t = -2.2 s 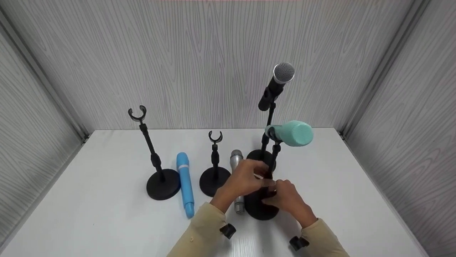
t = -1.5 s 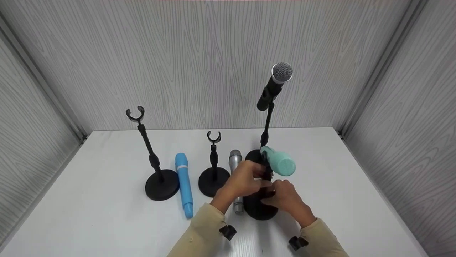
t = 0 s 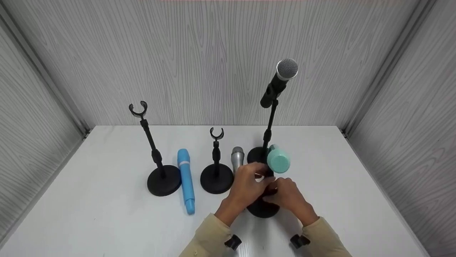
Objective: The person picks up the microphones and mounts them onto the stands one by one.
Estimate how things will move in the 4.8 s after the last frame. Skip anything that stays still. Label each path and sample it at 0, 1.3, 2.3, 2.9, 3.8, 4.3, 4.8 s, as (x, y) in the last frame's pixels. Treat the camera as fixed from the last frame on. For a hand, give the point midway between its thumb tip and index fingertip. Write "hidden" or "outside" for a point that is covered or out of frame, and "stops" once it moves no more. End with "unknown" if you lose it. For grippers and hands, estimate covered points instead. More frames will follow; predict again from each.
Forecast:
left hand: (269, 171) (268, 173) (268, 171) (269, 171) (269, 169) (269, 170) (266, 185)

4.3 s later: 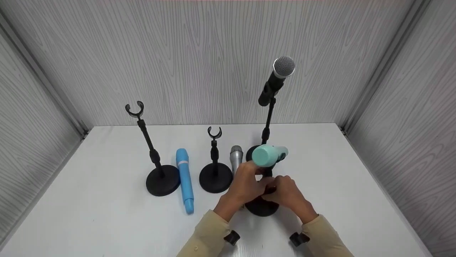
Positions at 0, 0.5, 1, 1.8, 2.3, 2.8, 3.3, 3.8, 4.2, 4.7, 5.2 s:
black stand with teal microphone: (268, 175) (267, 177) (267, 177) (280, 172) (297, 165) (305, 158) (308, 149) (308, 144) stops
left hand: (267, 169) (264, 183) (256, 201) (263, 194) (276, 188) (284, 178) (288, 170) (287, 169) (284, 170) (281, 168) (250, 172)
right hand: (262, 191) (264, 190) (267, 193) (277, 190) (292, 183) (299, 176) (302, 167) (303, 163) (303, 163) (301, 168) (271, 173)

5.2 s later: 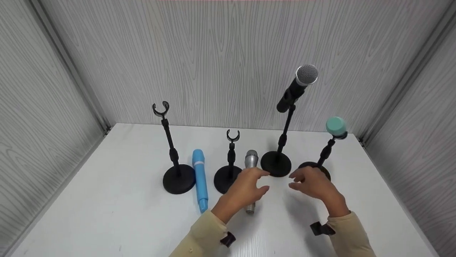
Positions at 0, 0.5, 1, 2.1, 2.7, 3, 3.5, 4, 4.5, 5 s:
silver microphone: (251, 180) (251, 180) (251, 180) (251, 180) (251, 180) (251, 180) (251, 180) (251, 182) (254, 179) (259, 170)
left hand: (266, 177) (243, 175) (225, 172) (220, 171) (224, 170) (225, 170) (227, 171) (228, 171) (229, 173) (231, 177)
right hand: (286, 179) (270, 180) (268, 185) (268, 188) (264, 186) (261, 185) (253, 175) (247, 173) (252, 173) (256, 163)

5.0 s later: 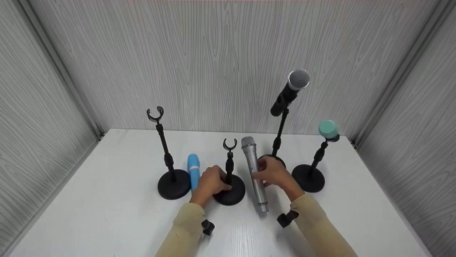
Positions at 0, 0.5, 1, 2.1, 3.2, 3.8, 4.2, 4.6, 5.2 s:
silver microphone: (254, 173) (257, 164) (258, 148) (243, 135) (239, 146) stops
short black microphone stand: (229, 173) (233, 178) (235, 184) stops
left hand: (226, 181) (229, 185) (232, 191) stops
right hand: (251, 167) (253, 157) (253, 144) (235, 131) (227, 148) (227, 150) (228, 150) (227, 150) (227, 154)

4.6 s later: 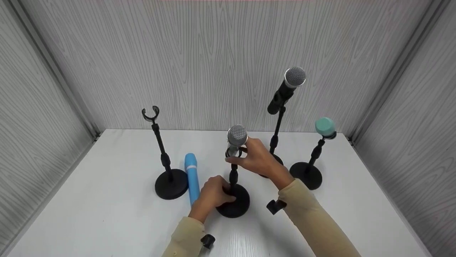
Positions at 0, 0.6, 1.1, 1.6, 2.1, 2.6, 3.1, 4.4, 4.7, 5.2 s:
silver microphone: (236, 141) (236, 142) (237, 148) stops
right hand: (224, 149) (224, 153) (225, 155) (234, 170) (228, 173) stops

